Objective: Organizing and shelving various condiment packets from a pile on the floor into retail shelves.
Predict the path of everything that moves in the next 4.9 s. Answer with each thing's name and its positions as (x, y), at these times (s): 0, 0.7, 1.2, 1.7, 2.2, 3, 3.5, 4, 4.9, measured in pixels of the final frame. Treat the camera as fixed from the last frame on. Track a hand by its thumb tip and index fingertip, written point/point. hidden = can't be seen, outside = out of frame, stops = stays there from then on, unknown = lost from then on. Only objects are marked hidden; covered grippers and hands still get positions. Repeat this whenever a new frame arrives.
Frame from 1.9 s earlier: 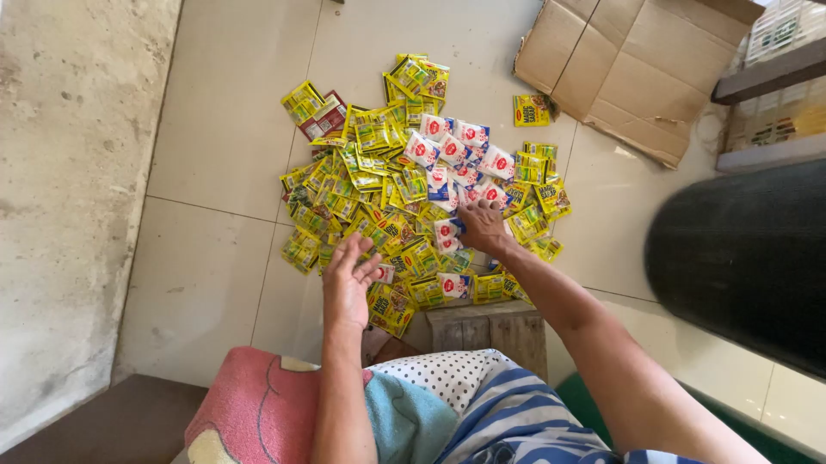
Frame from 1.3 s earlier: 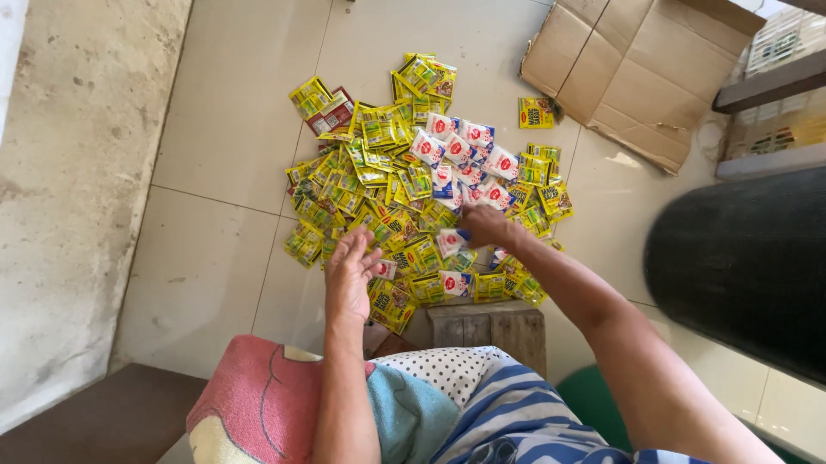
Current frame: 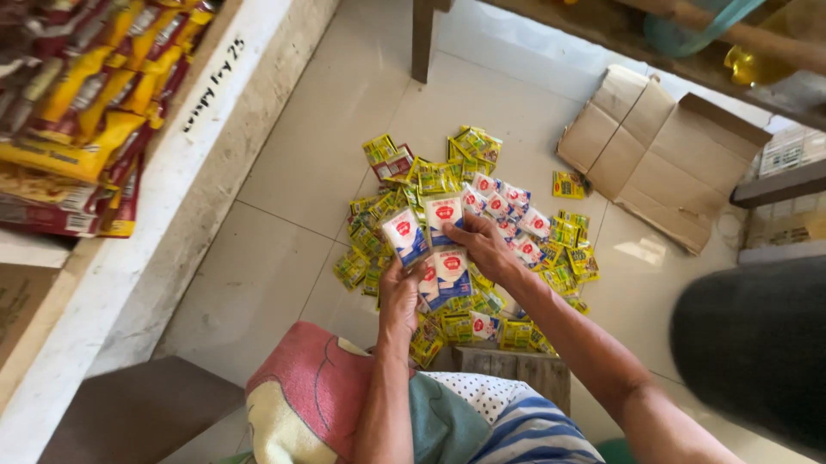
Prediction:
white and blue two-sachet seasoning strip: (416, 256) (387, 276) (376, 255) (330, 271) (88, 437) outside outside outside outside
white and blue two-sachet seasoning strip: (449, 247) (418, 242) (420, 235) (380, 245) (317, 304) (286, 316) (291, 300) (284, 305) (139, 356)
left hand: (427, 263)/(422, 247) (379, 254)/(373, 237) (382, 255)/(363, 229) (325, 265)/(323, 247) (106, 415)/(72, 391) outside outside outside outside
right hand: (445, 228)/(437, 223) (416, 225)/(406, 207) (423, 221)/(419, 212) (389, 232)/(380, 226) (321, 288)/(310, 278) (309, 307)/(294, 295) (316, 292)/(303, 284) (312, 297)/(295, 291) (170, 354)/(119, 318)

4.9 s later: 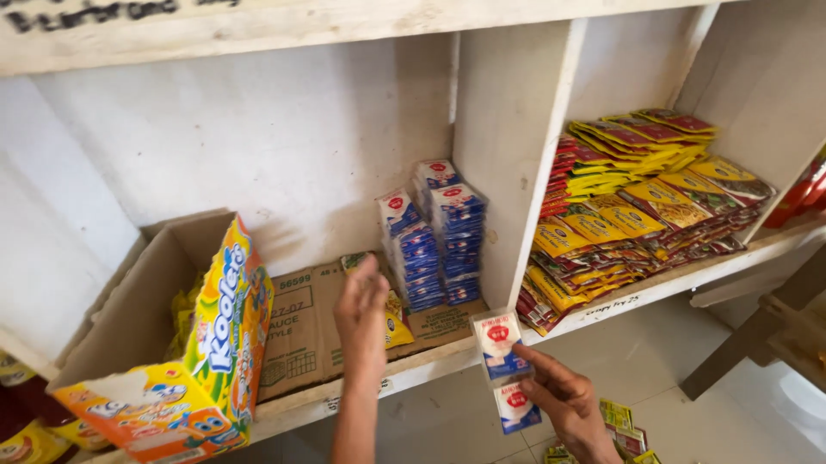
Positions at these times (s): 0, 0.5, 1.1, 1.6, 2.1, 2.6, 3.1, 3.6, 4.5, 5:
white and blue two-sachet seasoning strip: (507, 374) (476, 379) (413, 277) (399, 201) (408, 211) (411, 216) (406, 215) (404, 218) (390, 214) hidden
left hand: (381, 281)/(371, 260) (468, 388)/(458, 348) (406, 285)/(393, 253) (390, 194)/(390, 179) (411, 212)/(401, 194) (425, 222)/(395, 199) (421, 219)/(406, 197) (391, 199)/(391, 197) (362, 238)/(385, 240) (364, 231)/(372, 248)
right hand: (523, 387)/(519, 351) (492, 385)/(486, 356) (448, 335)/(436, 313) (429, 227)/(413, 211) (433, 251)/(419, 229) (436, 299)/(432, 283) (433, 299)/(435, 286) (456, 337)/(453, 327) outside outside

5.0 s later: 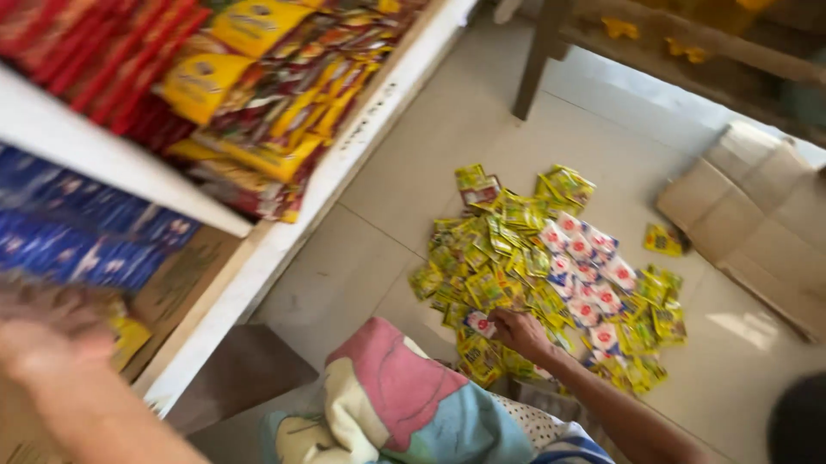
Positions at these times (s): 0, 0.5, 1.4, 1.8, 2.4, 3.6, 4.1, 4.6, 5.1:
white and blue two-sachet seasoning strip: hidden (561, 257) (561, 257) (560, 260) (563, 248) (533, 285) (537, 278) (531, 277) (520, 276)
white and blue two-sachet seasoning strip: (585, 233) (585, 233) (585, 233) (585, 233) (585, 233) (585, 233) (578, 252) (579, 273) (564, 258)
right hand: (494, 322)/(491, 315) (577, 307)/(576, 308) (568, 275)/(579, 268) (554, 270)/(559, 273) (548, 244)/(562, 242) (576, 248)/(577, 246) (580, 263)/(588, 253) (572, 266)/(577, 248) (565, 274)/(559, 246)

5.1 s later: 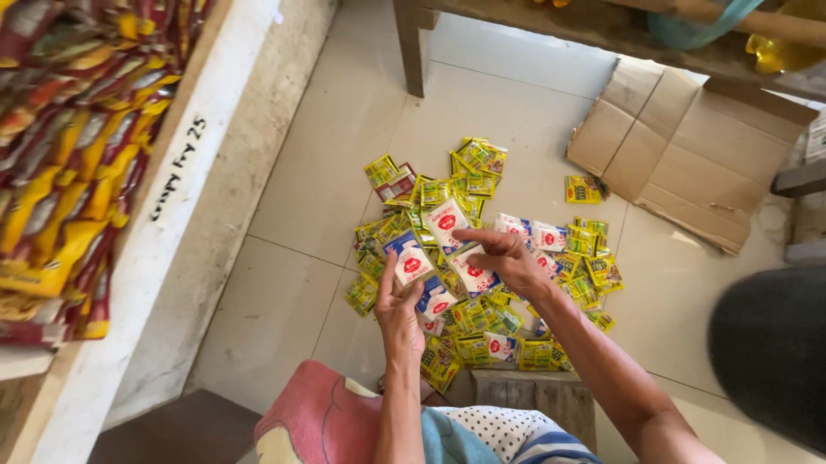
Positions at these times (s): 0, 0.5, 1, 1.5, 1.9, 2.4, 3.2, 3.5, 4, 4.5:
white and blue two-sachet seasoning strip: (422, 278) (363, 312) (292, 377) outside (271, 408) outside outside outside outside outside
white and blue two-sachet seasoning strip: (462, 247) (406, 283) (335, 332) (314, 408) (333, 407) outside (268, 448) (241, 427) (245, 388) (241, 396)
left hand: (422, 284)/(389, 254) (364, 320)/(310, 286) (293, 386)/(231, 357) (294, 446)/(207, 400) outside/(261, 427) outside outside outside outside outside
right hand: (470, 262)/(457, 234) (423, 298)/(399, 270) (360, 343)/(329, 317) (290, 390)/(284, 380) (278, 370)/(283, 374) outside (275, 429)/(251, 430) (276, 413)/(244, 414) (285, 378)/(258, 374) (280, 383)/(250, 382)

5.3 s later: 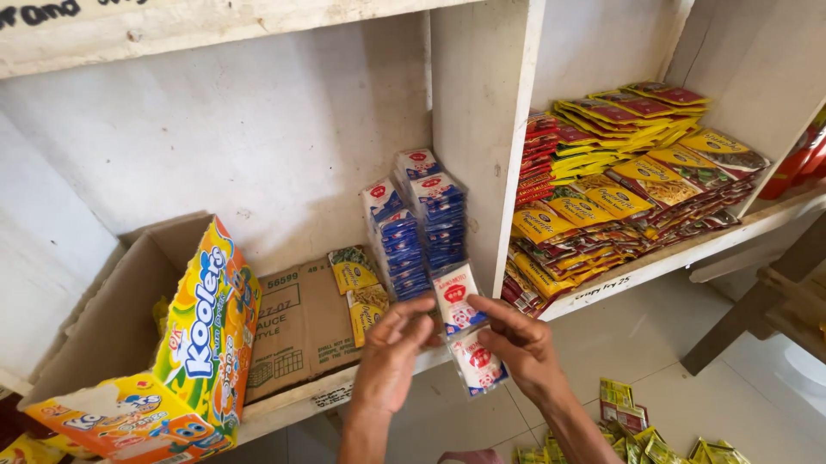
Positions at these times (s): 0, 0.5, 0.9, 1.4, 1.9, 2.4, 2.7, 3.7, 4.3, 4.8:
white and blue two-sachet seasoning strip: (469, 330) (406, 292) (376, 188) (378, 207) (384, 211) (389, 208) (390, 208) (386, 190) stops
left hand: (429, 322)/(430, 304) (400, 295)/(389, 266) (361, 189)/(352, 164) (352, 187)/(368, 190) (365, 183)/(375, 196) (407, 218)/(414, 209) (389, 192)/(366, 184) (472, 305)/(426, 262) outside/(625, 444) outside
right hand: (480, 341)/(473, 303) (458, 353)/(436, 324) (415, 222)/(402, 206) (411, 227)/(392, 215) (427, 256)/(408, 236) (456, 346)/(439, 330) (494, 398)/(478, 383) outside/(573, 461) outside outside

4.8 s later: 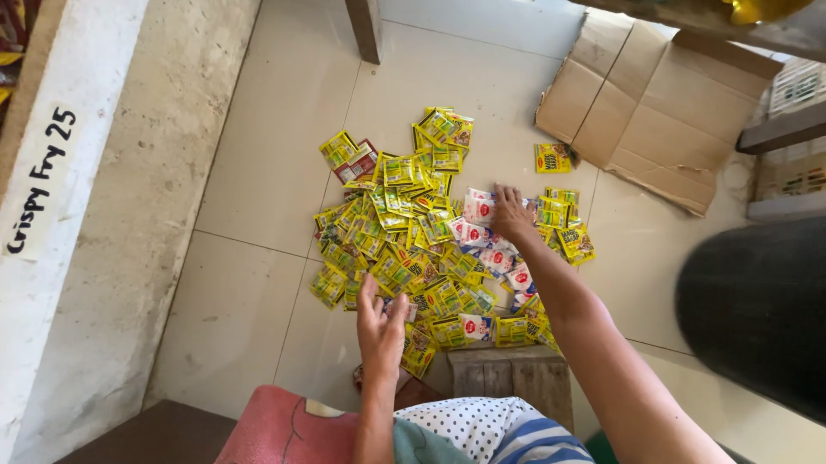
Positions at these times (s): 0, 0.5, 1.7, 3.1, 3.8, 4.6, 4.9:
white and blue two-sachet seasoning strip: (492, 209) (465, 236) (396, 233) outside outside outside outside
white and blue two-sachet seasoning strip: hidden hidden (419, 247) (282, 317) outside (159, 462) (162, 459)
left hand: (401, 298)/(368, 275) (403, 296)/(370, 275) (372, 285)/(344, 271) (190, 406)/(188, 390) outside outside outside
right hand: (494, 210)/(496, 183) (478, 246)/(481, 229) (415, 231)/(416, 216) (285, 314)/(250, 281) outside (184, 453)/(137, 449) (190, 451)/(140, 450)

